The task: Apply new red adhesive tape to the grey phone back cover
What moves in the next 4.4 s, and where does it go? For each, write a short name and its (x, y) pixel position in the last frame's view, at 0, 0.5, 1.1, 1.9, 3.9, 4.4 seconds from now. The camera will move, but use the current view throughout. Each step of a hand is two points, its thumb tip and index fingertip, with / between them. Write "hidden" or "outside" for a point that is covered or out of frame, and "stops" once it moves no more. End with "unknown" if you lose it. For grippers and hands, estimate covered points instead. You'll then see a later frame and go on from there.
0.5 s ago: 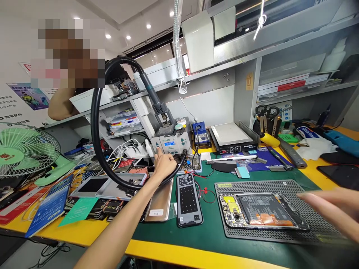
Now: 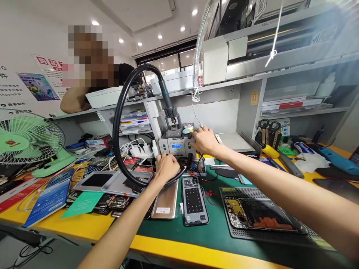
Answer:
left hand: (178, 161)/(175, 157) (176, 192)/(181, 193) (160, 233)/(165, 239) (160, 231)/(163, 238) unknown

